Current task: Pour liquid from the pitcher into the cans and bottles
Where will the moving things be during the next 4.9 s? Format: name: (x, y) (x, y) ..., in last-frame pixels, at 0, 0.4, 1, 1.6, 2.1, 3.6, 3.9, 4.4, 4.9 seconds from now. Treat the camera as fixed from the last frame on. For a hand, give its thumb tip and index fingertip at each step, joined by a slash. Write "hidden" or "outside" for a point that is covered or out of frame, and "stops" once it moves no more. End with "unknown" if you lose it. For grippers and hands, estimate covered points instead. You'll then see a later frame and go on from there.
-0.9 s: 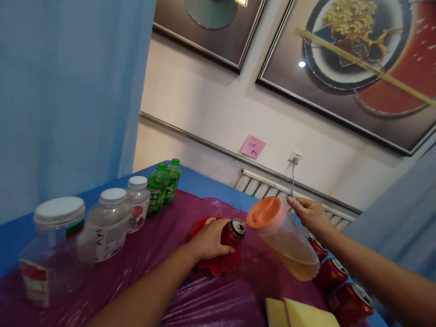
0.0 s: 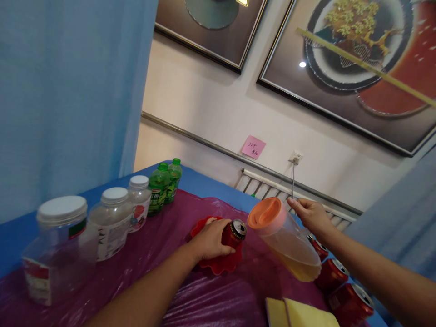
clear pitcher with orange lid: (285, 239) (286, 240) (285, 240) (286, 241) (287, 241) (287, 244) stops

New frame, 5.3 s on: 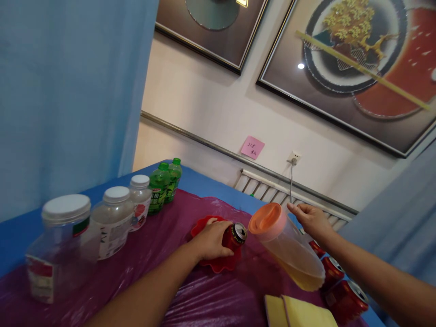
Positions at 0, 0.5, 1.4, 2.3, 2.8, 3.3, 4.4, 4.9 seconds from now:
clear pitcher with orange lid: (287, 245) (286, 244) (287, 244) (278, 248) (282, 238) (286, 230) stops
red soda can with black rim: (234, 238) (234, 239) (234, 239) (233, 236) (230, 227) (234, 226) (275, 257) (378, 321)
left hand: (233, 258)/(237, 230) (233, 259)/(238, 232) (233, 258)/(238, 231) (232, 254)/(235, 227) (232, 238)/(232, 213) (237, 236)/(236, 213) (245, 260)/(247, 229) (247, 237)/(244, 221)
right hand: (287, 204)/(303, 219) (286, 202)/(303, 218) (286, 203)/(304, 219) (291, 213)/(300, 231) unknown

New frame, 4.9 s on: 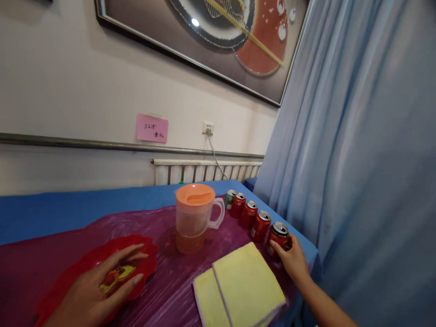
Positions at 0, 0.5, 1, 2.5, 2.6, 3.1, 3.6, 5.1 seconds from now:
clear plastic bottle with red and green label: hidden hidden hidden outside (1, 315) (105, 264) (115, 264) (106, 256)
white bottle cap: hidden hidden hidden outside (25, 231) (149, 249) (153, 251) (161, 249)
left hand: (139, 271)/(139, 247) (134, 277)/(138, 250) (117, 269)/(121, 252) outside (20, 315)/outside (82, 286)/(99, 252) (87, 287)/(106, 251) (101, 274)/(91, 248)
right hand: (272, 241)/(281, 235) (271, 267)/(276, 253) outside outside outside (147, 259)/(156, 241) (152, 265)/(152, 241) (159, 257)/(157, 240)

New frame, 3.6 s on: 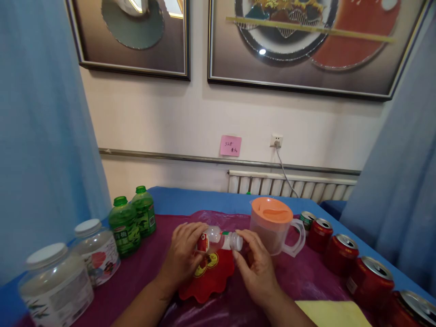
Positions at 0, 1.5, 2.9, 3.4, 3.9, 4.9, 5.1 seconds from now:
clear pitcher with orange lid: (270, 228) (270, 228) (270, 228) (266, 239) (265, 240) (256, 216) (254, 216)
clear plastic bottle with red and green label: (213, 241) (208, 232) (206, 238) (207, 243) (206, 243) (208, 252) (209, 253)
white bottle cap: (236, 242) (243, 243) (240, 323) stops
left hand: (198, 249)/(208, 228) (205, 244)/(200, 223) (210, 244)/(202, 223) (210, 248)/(204, 227) (210, 251)/(205, 229) (213, 260)/(207, 242) (214, 262)/(208, 241)
right hand: (237, 254)/(237, 233) (242, 250)/(241, 233) (266, 314)/(268, 289) (296, 227)/(295, 240) (285, 204)/(295, 223) (257, 173)/(276, 184) (254, 174)/(274, 183)

